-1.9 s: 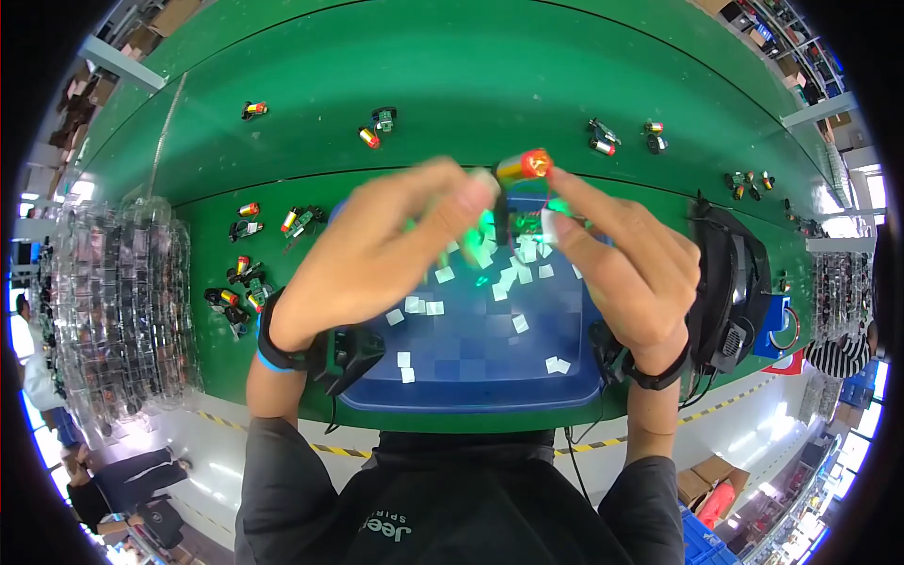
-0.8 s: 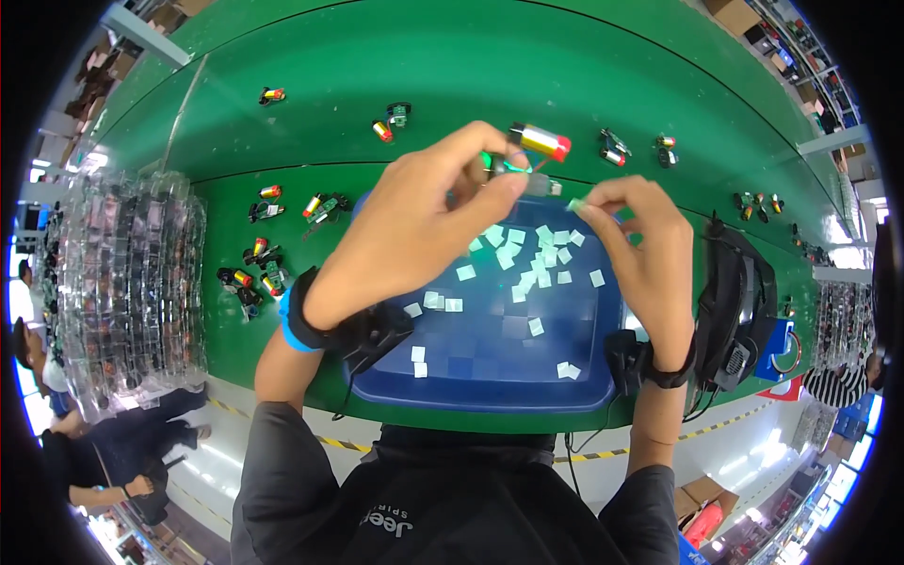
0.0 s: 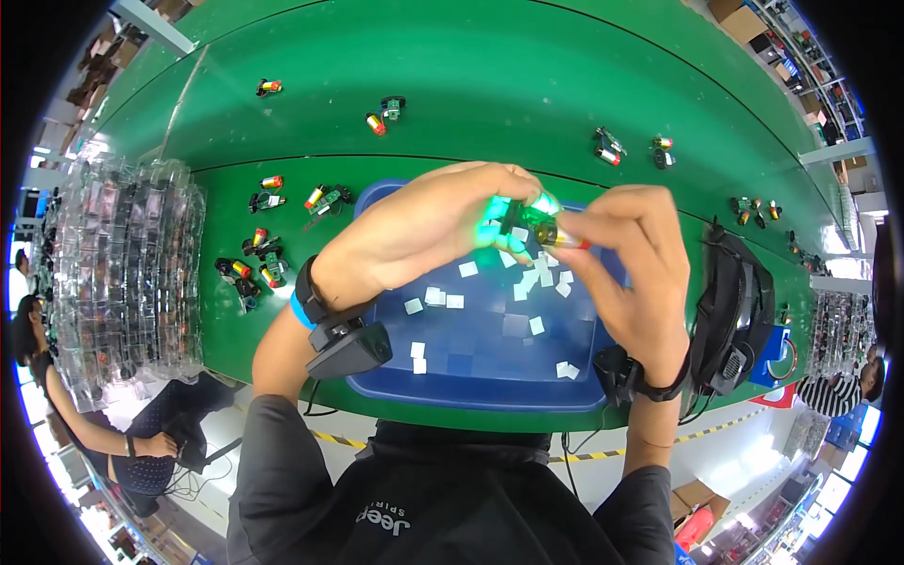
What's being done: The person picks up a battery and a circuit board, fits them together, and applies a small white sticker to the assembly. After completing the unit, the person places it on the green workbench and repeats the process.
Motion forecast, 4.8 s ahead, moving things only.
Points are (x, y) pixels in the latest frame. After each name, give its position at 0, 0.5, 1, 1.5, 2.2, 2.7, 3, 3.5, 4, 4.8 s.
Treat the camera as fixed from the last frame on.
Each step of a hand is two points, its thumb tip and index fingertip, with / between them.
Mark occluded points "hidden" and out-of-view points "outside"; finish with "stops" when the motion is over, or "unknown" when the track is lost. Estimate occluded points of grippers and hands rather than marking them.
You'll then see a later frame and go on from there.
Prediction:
battery and circuit board assembly: (537, 229) (569, 224) (563, 225) (581, 214) (586, 227) (595, 239) (579, 233) (575, 224) (607, 206) (596, 193)
left hand: (525, 178)/(542, 196) (551, 225)/(576, 215) (558, 257)/(581, 207) (577, 240)/(593, 181) (561, 243)/(584, 187) (562, 253)/(595, 208) (570, 251)/(589, 209) (572, 238)/(585, 210) (573, 197)/(593, 195) (567, 201)/(571, 190)
right hand: (565, 248)/(576, 217) (584, 251)/(598, 229) (595, 254)/(598, 230) (590, 258)/(640, 216) (606, 255)/(635, 221) (614, 248)/(626, 188) (587, 267)/(613, 214) (587, 247)/(610, 207) (590, 247)/(614, 232) (578, 228)/(598, 213)

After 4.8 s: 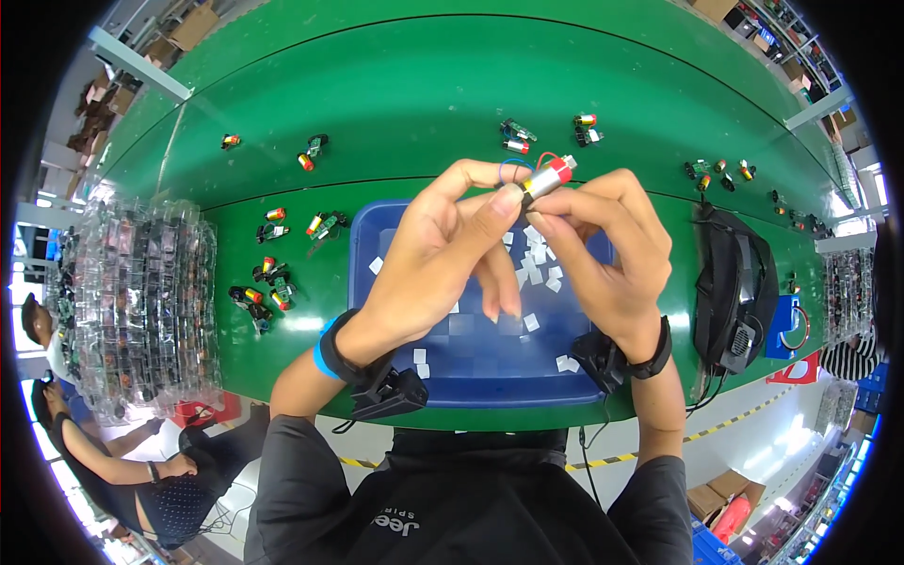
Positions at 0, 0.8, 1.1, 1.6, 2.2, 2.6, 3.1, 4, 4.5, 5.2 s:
battery and circuit board assembly: (544, 179) (361, 126) (316, 134) stops
battery and circuit board assembly: (312, 151) (305, 153) (305, 153) (497, 202) (443, 162) (492, 223) (501, 203) (530, 238) (556, 233) (476, 264)
left hand: (510, 190)/(525, 182) (363, 112)/(356, 112) (313, 161)/(309, 142) (492, 214)/(499, 170) (517, 252)/(553, 228) (546, 198)/(552, 211) (562, 204)/(560, 232) (562, 219)/(549, 226) (586, 207)/(568, 199) (562, 179)/(579, 207)
right hand: (534, 216)/(545, 197) (540, 226)/(546, 191) (534, 234)/(537, 203) (532, 251)/(544, 229) (588, 235)/(578, 216) (582, 215)/(586, 183) (608, 190)/(615, 172) (610, 175)/(605, 143) (600, 215)/(611, 182) (573, 239)/(582, 207)

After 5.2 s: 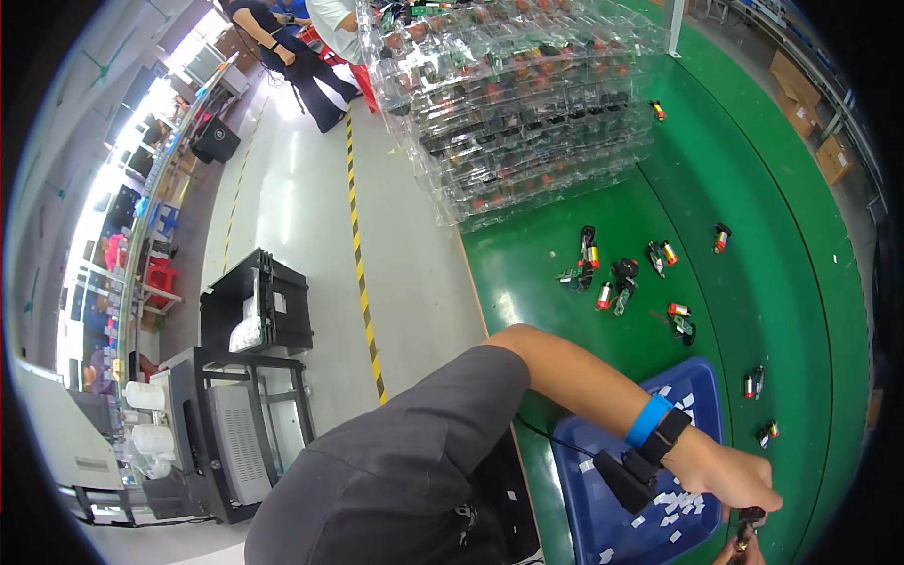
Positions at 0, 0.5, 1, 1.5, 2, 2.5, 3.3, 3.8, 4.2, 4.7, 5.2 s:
battery and circuit board assembly: (749, 527) (735, 544) (719, 537) (729, 553) (733, 537) (735, 538) (763, 543) (762, 544) (759, 554) (762, 547) (734, 250)
left hand: (761, 514)/(744, 527) (734, 526)/(724, 531) (729, 523)/(711, 530) (732, 536)/(714, 547) (713, 539)/(703, 543) (713, 552)/(709, 543) (707, 543)/(721, 532) (734, 530)/(761, 515) (720, 537)/(752, 528) (725, 522)/(754, 524) (739, 269)/(733, 250)
right hand: (731, 536)/(751, 535) (726, 539)/(745, 536) (704, 543)/(722, 538) (717, 554)/(737, 549) (722, 546)/(743, 540) (724, 548)/(744, 542) (712, 544)/(734, 538) (713, 545)/(733, 545) (731, 547)/(736, 541) (734, 539)/(733, 524) (719, 543)/(746, 524)

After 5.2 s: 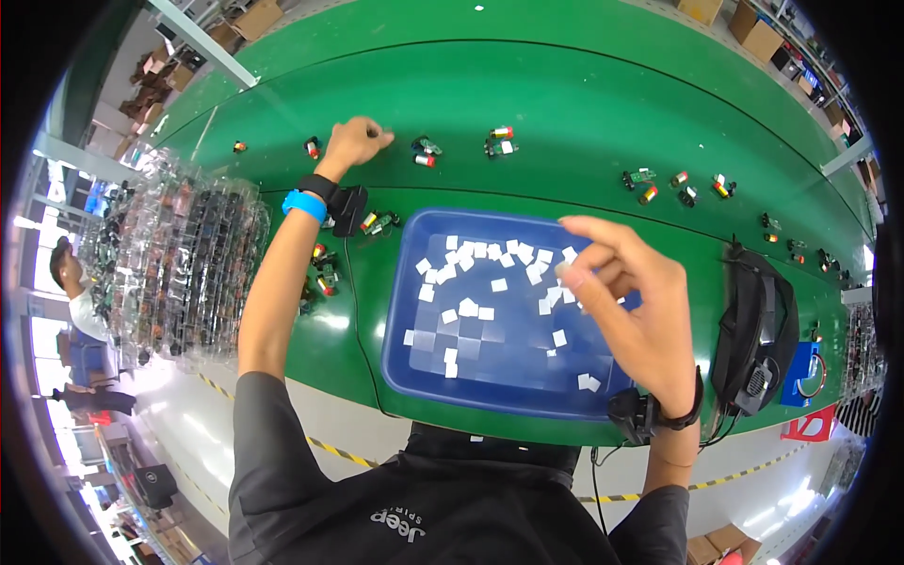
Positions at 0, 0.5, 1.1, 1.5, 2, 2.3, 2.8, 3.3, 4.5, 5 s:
battery and circuit board assembly: (373, 133) (368, 137) (355, 149) stops
battery and circuit board assembly: (425, 151) (439, 145) (576, 221) (576, 224) (568, 227) (585, 218) (571, 186) (578, 220) (568, 238) (571, 217)
left hand: (392, 133)/(379, 130) (442, 153)/(433, 133) (554, 263)/(569, 208) (521, 260)/(546, 255) (545, 262)/(562, 256) (555, 247)/(555, 234) (552, 227)/(552, 193) (560, 247)/(565, 208) (554, 282)/(568, 240) (551, 252)/(552, 197)
right hand: (571, 273)/(570, 226) (578, 279)/(579, 240) (602, 271)/(600, 249) (598, 288)/(594, 262) (580, 261)/(588, 237) (591, 252)/(604, 231) (605, 249)/(611, 231) (594, 251)/(603, 218) (586, 282)/(579, 256) (587, 278)/(610, 249)

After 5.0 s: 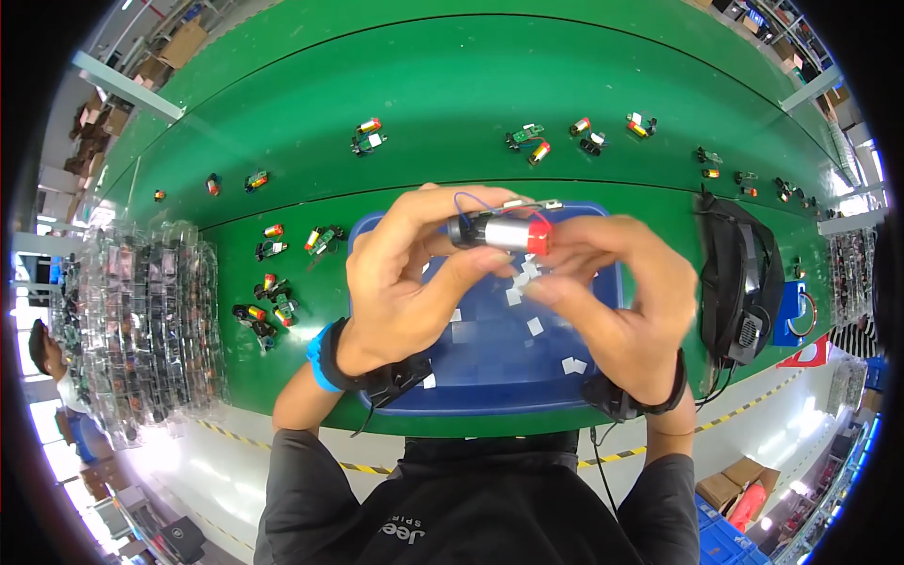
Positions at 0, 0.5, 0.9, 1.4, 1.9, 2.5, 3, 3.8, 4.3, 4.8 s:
battery and circuit board assembly: (504, 227) (548, 252) (551, 255) (371, 127) (287, 159) stops
battery and circuit board assembly: (367, 137) (367, 137) (367, 137) (352, 136) (345, 135) (545, 193) (529, 203) (529, 215) (551, 218) (542, 253)
left hand: (496, 253)/(485, 189) (523, 281)/(517, 222) (522, 269)/(531, 225) (387, 133)/(370, 117) (336, 141)/(317, 134) (533, 213)/(502, 174) (525, 253)/(513, 206) (517, 241)/(515, 202) (524, 225)/(522, 207) (506, 244)/(508, 226)
right hand: (543, 277)/(565, 240) (532, 279)/(542, 256) (543, 272)/(528, 269) (532, 246)/(532, 198) (539, 267)/(540, 234) (544, 232)/(551, 200) (548, 233)/(559, 218) (569, 216)/(565, 197) (555, 238)/(555, 193) (546, 279)/(543, 239)

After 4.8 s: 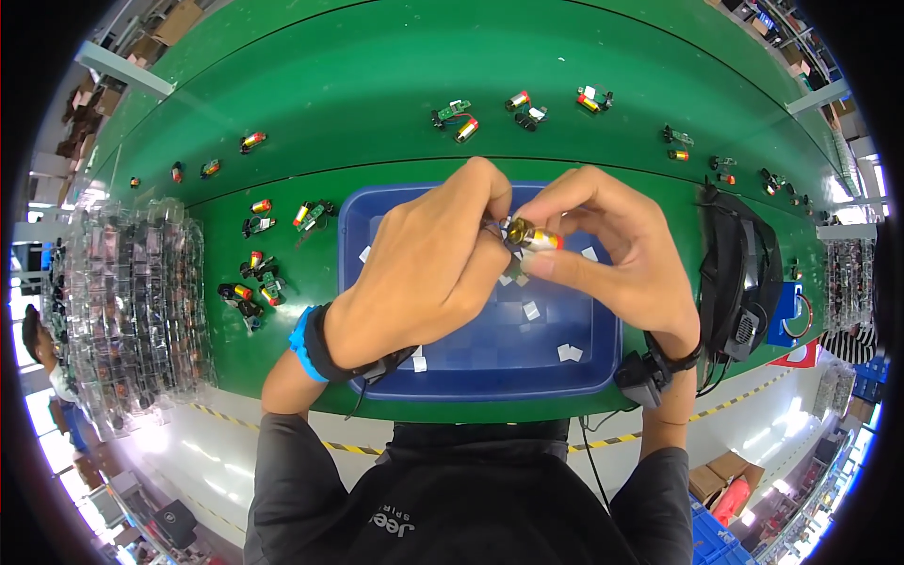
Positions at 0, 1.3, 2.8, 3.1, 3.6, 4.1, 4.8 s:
battery and circuit board assembly: (524, 237) (509, 243) (520, 185) (539, 210) (553, 238) (526, 194) (370, 135)
left hand: (489, 226)/(492, 207) (478, 152)/(527, 196) (511, 214)/(504, 159) (517, 233)/(518, 172) (525, 270)/(523, 206) (521, 222)/(516, 156) (364, 119)/(354, 99)
right hand: (530, 265)/(528, 222) (543, 266)/(544, 245) (575, 239)/(610, 191) (545, 260)/(569, 224) (551, 266)/(555, 239) (550, 226)/(547, 220) (552, 244)/(556, 226)

